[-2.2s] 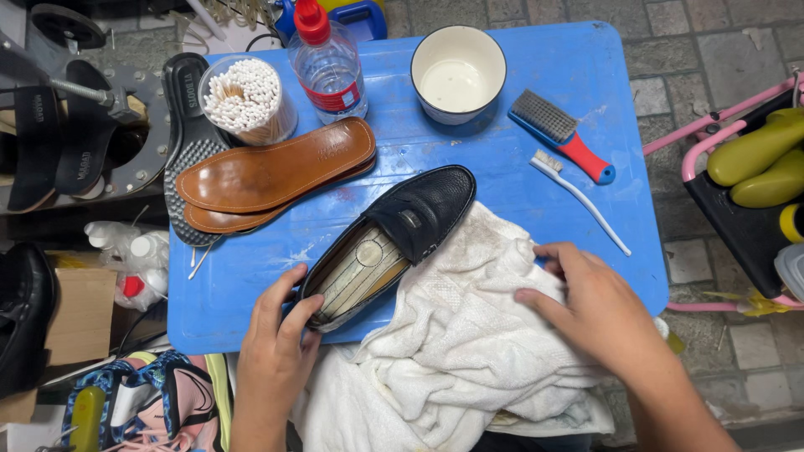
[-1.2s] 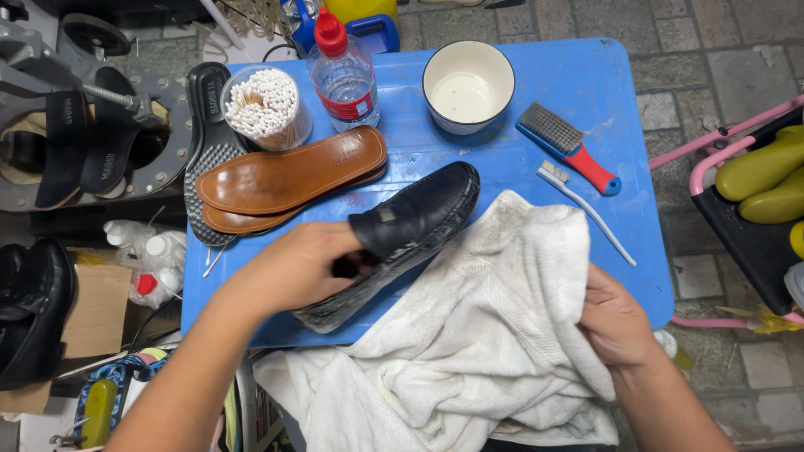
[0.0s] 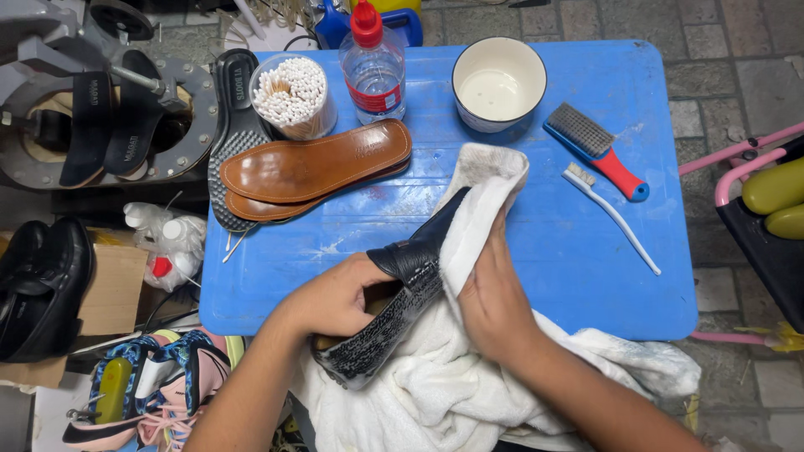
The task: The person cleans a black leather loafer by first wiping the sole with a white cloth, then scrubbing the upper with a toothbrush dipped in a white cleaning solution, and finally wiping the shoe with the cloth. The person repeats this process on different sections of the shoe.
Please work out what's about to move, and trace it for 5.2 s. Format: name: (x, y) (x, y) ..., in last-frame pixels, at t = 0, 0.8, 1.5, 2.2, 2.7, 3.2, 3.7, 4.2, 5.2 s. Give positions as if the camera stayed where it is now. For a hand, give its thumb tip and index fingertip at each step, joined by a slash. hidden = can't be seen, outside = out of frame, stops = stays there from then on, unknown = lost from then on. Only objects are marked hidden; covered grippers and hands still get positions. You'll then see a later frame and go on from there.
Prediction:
black leather loafer: (400, 286) (386, 273) (405, 209) (409, 208) (414, 188) (420, 195) (416, 216) (406, 214) (410, 216)
white cloth: (459, 352) (498, 310) (430, 365) (444, 359) (431, 362) (427, 365) (429, 370) (426, 374) (421, 390)
left hand: (395, 321)/(426, 275) (390, 308)/(418, 253) (415, 258)/(434, 213) (419, 260)/(430, 239) (435, 245)/(440, 217) (426, 244)/(435, 220) (419, 252)/(426, 222) (412, 245)/(415, 225) (416, 244)/(416, 233)
right hand: (460, 264)/(482, 203) (612, 258)/(558, 225) (412, 350)/(406, 278) (431, 280)/(444, 205) (411, 355)/(384, 314) (443, 339)/(424, 302) (437, 371)/(423, 339) (424, 354)/(415, 321) (399, 337)/(411, 306)

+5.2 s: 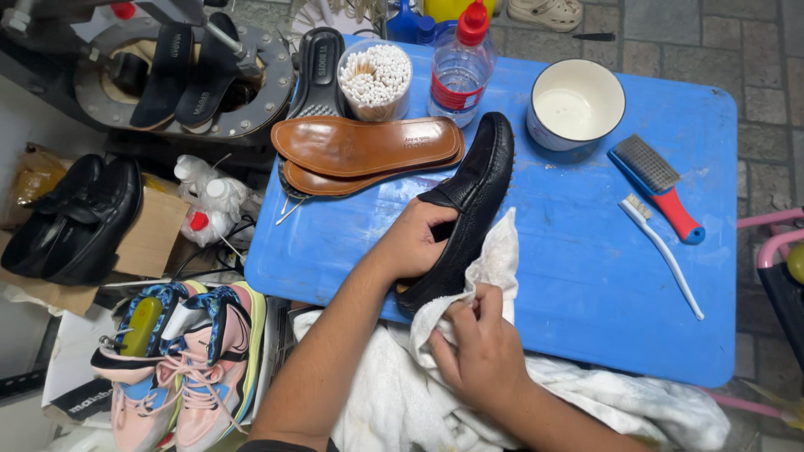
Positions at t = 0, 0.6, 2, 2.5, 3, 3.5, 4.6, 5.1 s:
black leather loafer: (465, 211) (465, 200) (450, 269) (440, 260) (414, 262) (445, 246) (553, 205) (591, 191)
white cloth: (452, 383) (446, 373) (500, 352) (504, 349) (509, 361) (504, 402) (569, 370) (569, 370)
left hand: (467, 240)/(467, 229) (469, 261)/(472, 226) (419, 314)/(426, 313) (409, 274)/(399, 271) (443, 267)/(439, 275) (468, 306)/(463, 287) (535, 282)/(568, 248) (594, 328)/(607, 262)
right hand: (436, 328)/(452, 299) (426, 302)/(450, 294) (551, 238)/(549, 232) (555, 246)/(552, 233) (535, 259)/(538, 245) (497, 361)/(479, 317) (594, 275)/(580, 209) (613, 267)/(613, 204)

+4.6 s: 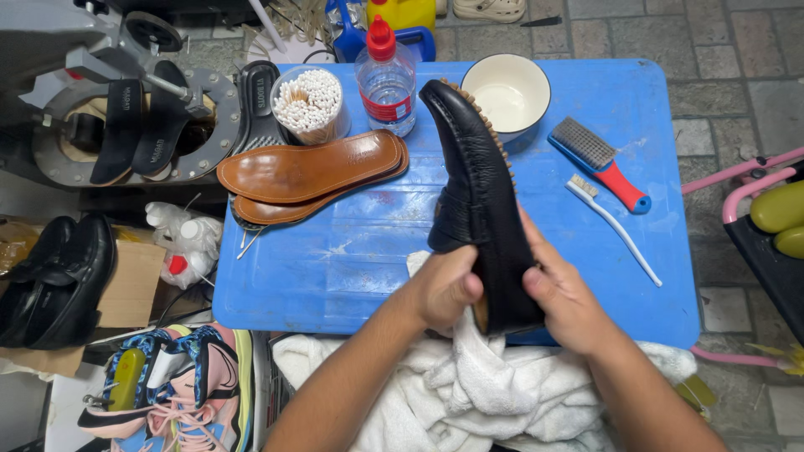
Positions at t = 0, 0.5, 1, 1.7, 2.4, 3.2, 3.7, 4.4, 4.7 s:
black leather loafer: (484, 207) (512, 190) (478, 203) (458, 190) (384, 235) (387, 229) (388, 223) (391, 216) (390, 214)
white toothbrush: (617, 226) (617, 226) (617, 226) (617, 226) (606, 223) (513, 102) (543, 128) (528, 229) (512, 237)
left hand: (466, 286)/(512, 245) (512, 325)/(538, 255) (524, 326)/(533, 282) (434, 254)/(445, 220) (369, 278)/(384, 267) (392, 238)/(391, 217) (408, 217)/(392, 238) (384, 204)/(391, 223) (379, 202)/(390, 218)
right hand: (527, 270)/(514, 206) (548, 259)/(547, 197) (532, 270)/(527, 203) (498, 283)/(513, 214) (603, 238)/(619, 224) (542, 105)/(526, 98) (554, 146)/(556, 125) (534, 238)/(530, 223) (524, 241)/(524, 230)

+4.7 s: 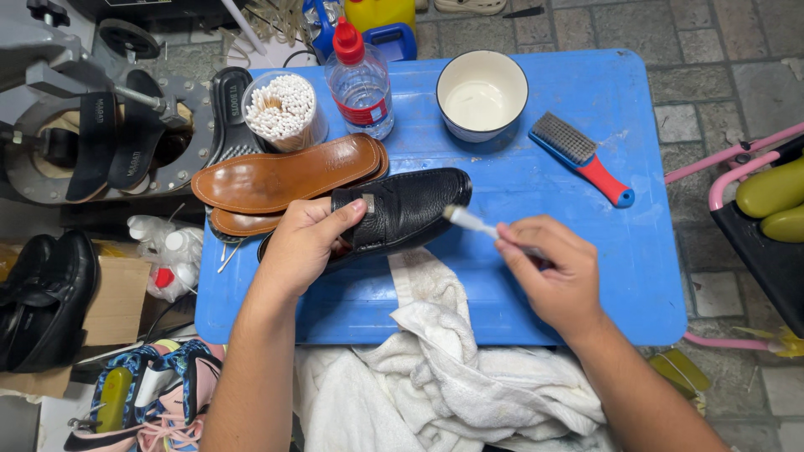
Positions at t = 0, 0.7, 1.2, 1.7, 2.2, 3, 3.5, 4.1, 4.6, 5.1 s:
black leather loafer: (372, 216) (374, 216) (374, 226) (374, 229) (383, 226) (380, 229) (417, 221) stops
white cloth: (446, 377) (446, 377) (446, 377) (446, 377) (446, 377) (446, 377) (446, 383) (451, 379) (414, 375) (414, 375)
white toothbrush: (498, 234) (516, 220) (509, 225) (508, 232) (499, 215) (506, 213) (541, 142) (529, 121) (497, 103) (502, 97)
left hand: (359, 205)/(371, 220) (365, 209)/(373, 230) (367, 216)/(382, 225) (366, 218)/(380, 232) (376, 201)/(380, 232) (398, 225)/(375, 239) (497, 340)/(447, 271) (491, 326)/(495, 290) outside unknown
right hand: (508, 239)/(507, 227) (515, 230)/(517, 221) (516, 230)/(515, 221) (508, 242)/(512, 230) (496, 233)/(498, 227) (507, 228)/(510, 216) (550, 158)/(555, 140) (540, 135)/(545, 115) (517, 108)/(512, 99) (522, 103)/(519, 98)

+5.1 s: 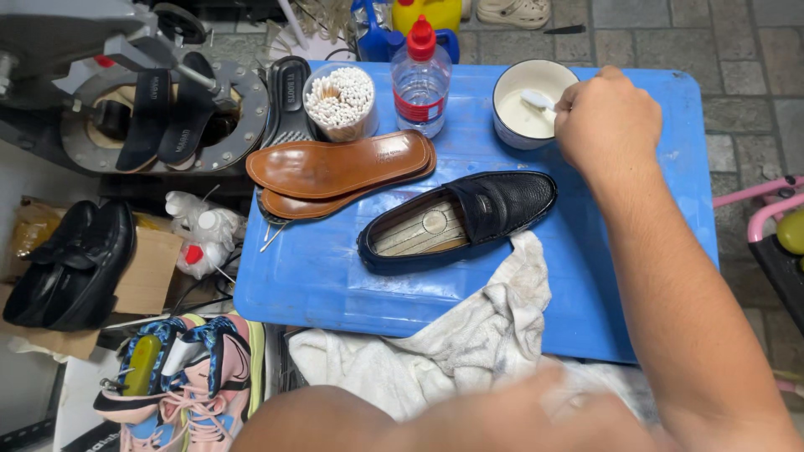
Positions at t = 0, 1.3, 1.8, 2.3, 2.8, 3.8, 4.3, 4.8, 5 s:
black leather loafer: (456, 220) (427, 240) (425, 230) (428, 232) (433, 233) (438, 236) (433, 234) stops
white toothbrush: (550, 105) (517, 225) (510, 209) (465, 256) (500, 215) (554, 99) (474, 255) (491, 232) (468, 255)
right hand: (565, 114)/(562, 109) (527, 243)/(527, 232) (513, 228)/(514, 216) (495, 262)/(483, 241) (503, 255)/(493, 235) (565, 111)/(563, 95) (495, 259)/(492, 244) (490, 266)/(485, 249) (483, 271)/(475, 255)

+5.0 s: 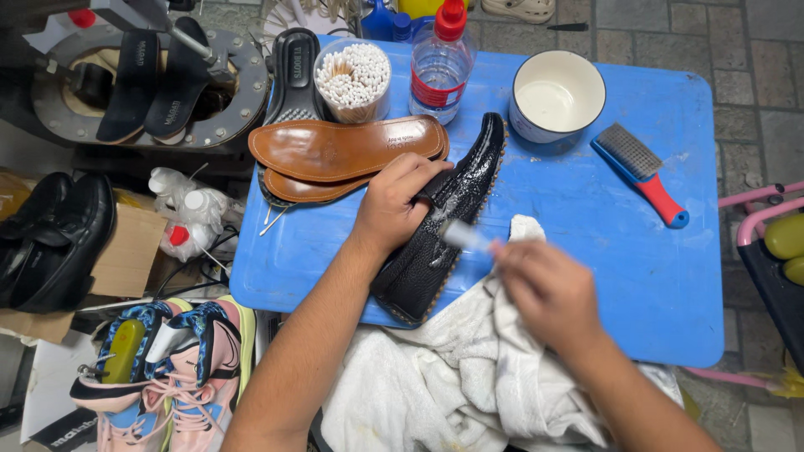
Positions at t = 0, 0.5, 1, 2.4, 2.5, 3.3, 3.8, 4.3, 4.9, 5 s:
black leather loafer: (442, 223) (442, 222) (469, 206) (461, 205) (461, 206) (466, 208) (474, 207) stops
white toothbrush: (490, 247) (495, 246) (509, 236) (483, 299) (492, 289) (562, 110) (509, 273) (460, 291) (443, 297) (463, 279)
left hand: (423, 195)/(447, 162) (424, 194)/(448, 159) (451, 182)/(474, 148) (441, 178)/(463, 147) (441, 179)/(463, 147) (449, 179)/(457, 152) (454, 182)/(460, 161) (454, 183)/(467, 159) stops
right hand: (504, 265)/(498, 248) (505, 260)/(502, 243) (513, 265)/(506, 245) (500, 301)/(497, 288) (507, 298)/(503, 286) (580, 120)/(581, 114) (539, 290)/(523, 262) (496, 315)/(467, 288) (488, 323)/(457, 288) (494, 311)/(470, 281)

